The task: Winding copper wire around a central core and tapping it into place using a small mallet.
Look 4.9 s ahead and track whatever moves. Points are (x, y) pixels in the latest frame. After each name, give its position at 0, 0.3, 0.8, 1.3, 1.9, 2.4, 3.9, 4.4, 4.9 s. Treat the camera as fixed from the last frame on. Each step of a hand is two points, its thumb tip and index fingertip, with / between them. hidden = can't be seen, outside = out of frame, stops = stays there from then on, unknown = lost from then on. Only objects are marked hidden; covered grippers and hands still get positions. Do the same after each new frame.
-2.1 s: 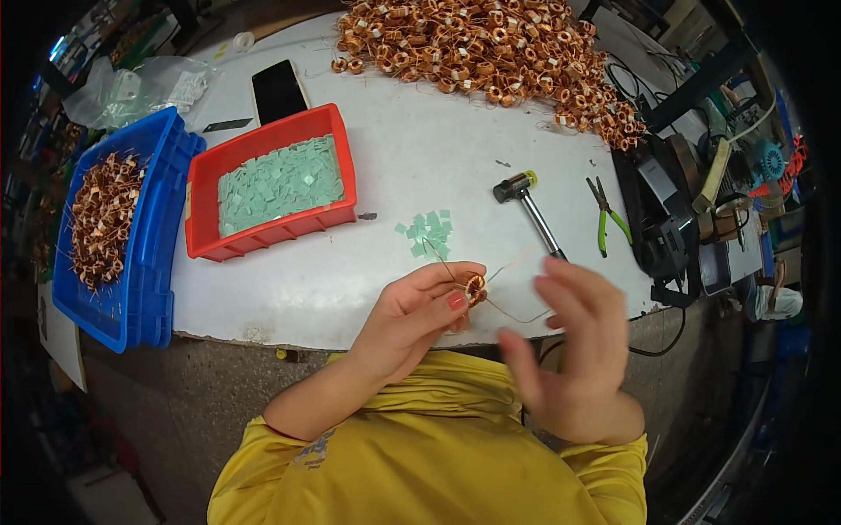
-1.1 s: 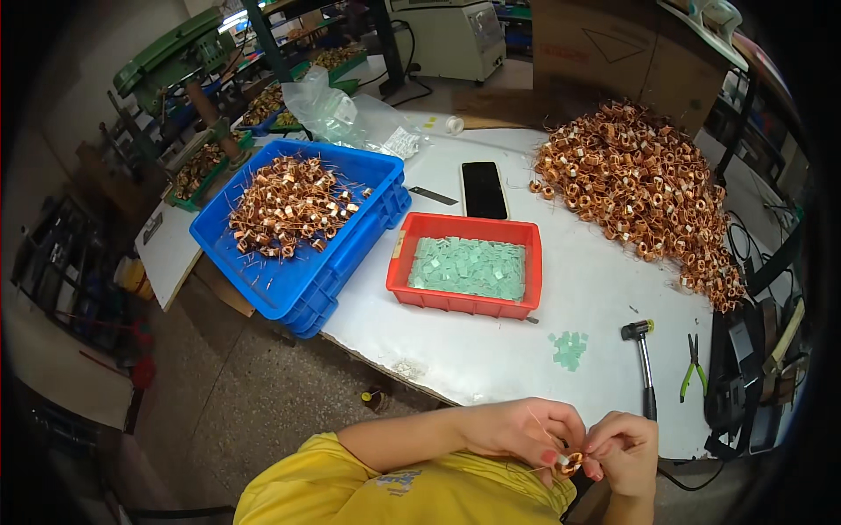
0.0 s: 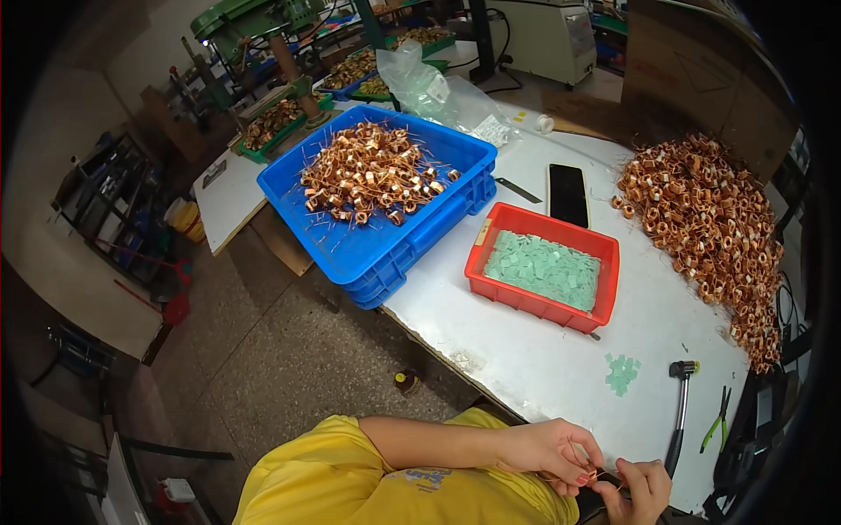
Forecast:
copper wire coil: (590, 478) (592, 479) (591, 489) (588, 469) (583, 481) (586, 454) (599, 503) (580, 497) (569, 487)
left hand: (581, 481)/(597, 469) (583, 485)/(597, 473) (577, 493)/(599, 483) (574, 475)/(596, 460) (568, 478)/(596, 473) (578, 464)/(605, 439) (594, 515)/(605, 502) (574, 506)/(586, 490) (558, 502)/(590, 447)
right hand: (617, 474)/(622, 462) (616, 477)/(621, 466) (655, 462)/(621, 479) (619, 494)/(609, 501) (611, 422)/(598, 455) (591, 482)/(591, 484) (637, 442)/(623, 454) (583, 472)/(596, 450) (581, 468)/(582, 467)

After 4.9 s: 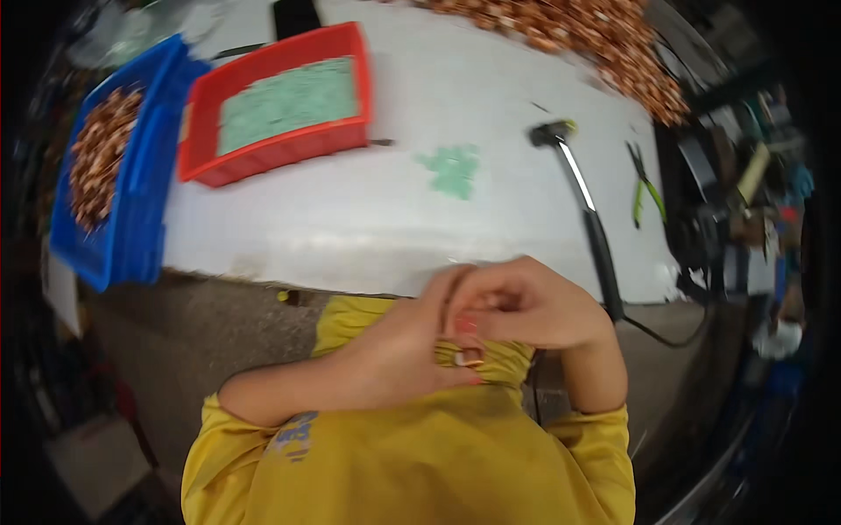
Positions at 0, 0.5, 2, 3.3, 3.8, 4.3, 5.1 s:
copper wire coil: (469, 356) (485, 351) (392, 274) (520, 318) (437, 330) (423, 293) (470, 309)
left hand: (472, 375)/(475, 287) (480, 373)/(485, 288) (389, 272)/(405, 223) (500, 330)/(516, 306) (451, 342)/(458, 331) (424, 300)/(447, 298) (458, 331)/(485, 308)
right hand: (466, 329)/(466, 328) (494, 282)/(506, 317) (453, 320)/(440, 321) (543, 281)/(527, 301) (643, 239)/(623, 243) (492, 199)/(496, 187) (518, 332)/(511, 322)

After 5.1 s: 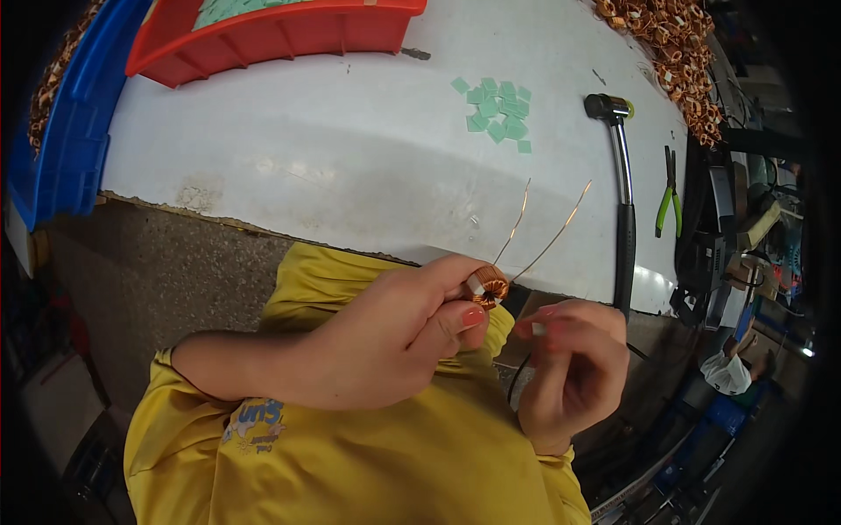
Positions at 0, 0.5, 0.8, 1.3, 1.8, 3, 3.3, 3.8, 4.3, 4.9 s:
copper wire coil: (488, 287) (494, 297) (497, 299) (499, 295) (501, 303) (478, 282) (475, 295) (490, 273) (502, 266) (498, 260)
small mallet with black handle: (626, 197) (626, 197) (626, 197) (626, 197) (626, 197) (720, 208) (691, 278) (588, 325) (593, 309) (581, 306)
small green square spacer: (539, 328) (503, 320) (508, 316) (504, 308) hidden hidden hidden hidden hidden hidden
left hand: (469, 313)/(504, 287) (472, 324)/(498, 300) (471, 326)/(497, 302) (465, 323)/(498, 302) (461, 341)/(490, 319) (485, 311)/(484, 307) (472, 323)/(490, 318) (477, 296)/(479, 304) (493, 287)/(496, 309) (493, 283)/(496, 308)
right hand: (543, 327)/(543, 316) (516, 340)/(515, 335) (519, 338)/(514, 331) (518, 326)/(509, 318) (511, 324)/(502, 316) (664, 249)/(662, 237) (652, 330)/(640, 315) (585, 365)/(583, 369) (597, 364)/(601, 359) (593, 340)/(605, 335)

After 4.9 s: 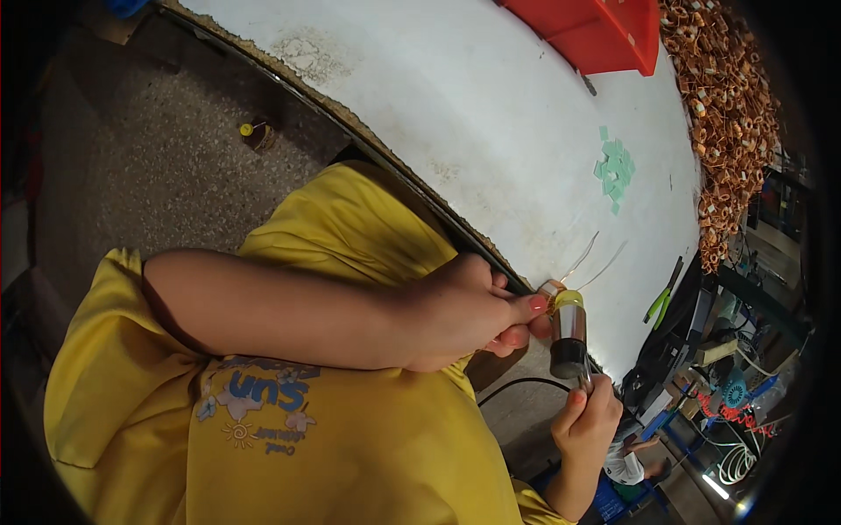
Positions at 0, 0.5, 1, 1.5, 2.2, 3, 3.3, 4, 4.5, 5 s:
copper wire coil: (552, 294) (590, 352) hidden hidden hidden hidden hidden hidden hidden hidden
small mallet with black handle: (578, 357) (645, 311) (617, 288) (601, 295) (591, 292) (655, 266) stops
left hand: (537, 312)/(533, 336) (571, 355)/(537, 327) unknown
right hand: (577, 390)/(580, 388) (619, 347)/(607, 348) (610, 327)/(605, 330) (599, 328)/(597, 331) (589, 324)/(591, 327) (661, 259)/(660, 274) (706, 201)/(687, 195) (701, 188)/(704, 197) (709, 206)/(710, 202) (698, 225)/(694, 228)

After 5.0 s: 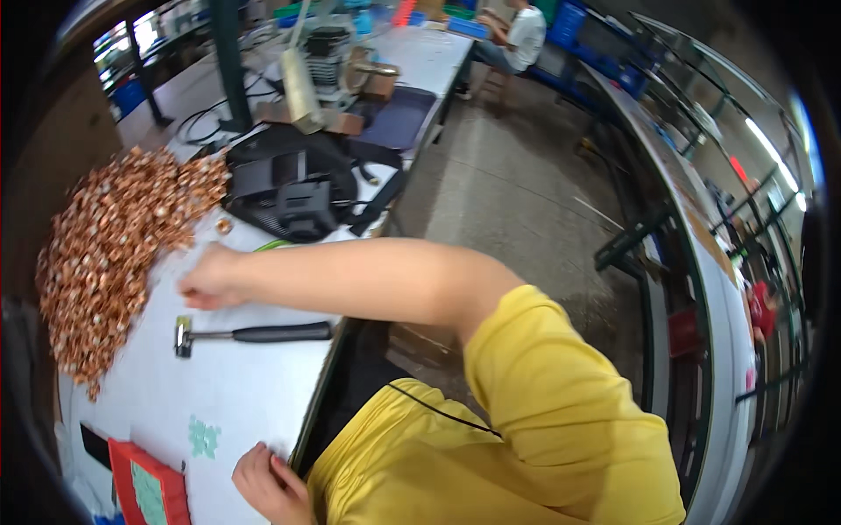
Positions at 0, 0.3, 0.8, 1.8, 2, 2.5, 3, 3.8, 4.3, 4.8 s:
copper wire coil: hidden hidden (195, 305) (281, 474) (289, 474) (288, 481) (281, 488) (241, 482) (259, 492) (249, 480)
copper wire coil: hidden (195, 284) (195, 310) stops
left hand: (269, 461)/(262, 449) (284, 466)/(275, 456) (282, 460)/(268, 449) (287, 488)/(274, 455) (294, 488)/(280, 456) (303, 485)/(290, 458) (287, 501)/(276, 479) (251, 498)/(227, 471) (267, 512)/(235, 484) (257, 496)/(237, 471)
right hand: (182, 289)/(186, 292) (208, 312)/(212, 316) (194, 302)/(200, 297) (250, 455)/(215, 448) (253, 466)/(228, 465) (254, 468)/(238, 468) (251, 482)/(262, 466) (291, 498)/(275, 507) (296, 499)/(283, 505) (338, 519)/(297, 499)

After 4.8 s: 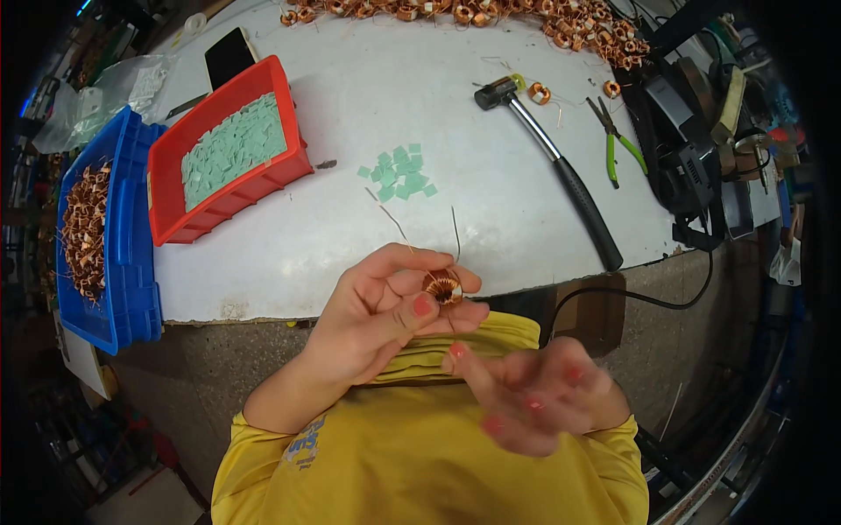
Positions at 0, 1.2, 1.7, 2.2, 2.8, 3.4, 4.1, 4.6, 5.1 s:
copper wire coil: (443, 286) (438, 300) (415, 290) (406, 289) (412, 304) (432, 230) (479, 288) (462, 316) (387, 285)
left hand: (426, 311)/(437, 260) (453, 318)/(443, 264) (414, 301)/(428, 237) (401, 295)/(419, 239) (413, 309)/(433, 256) (423, 249)/(403, 231) (479, 295)/(479, 274) (465, 327)/(465, 333) (391, 293)/(415, 297)
right hand: (458, 412)/(478, 369) (506, 281)/(507, 267) (466, 303)/(458, 305) (488, 295)/(495, 275) (451, 315)/(445, 307) (456, 297)/(446, 295) (484, 269)/(490, 288) (629, 191)/(608, 212) (441, 186)/(442, 165)

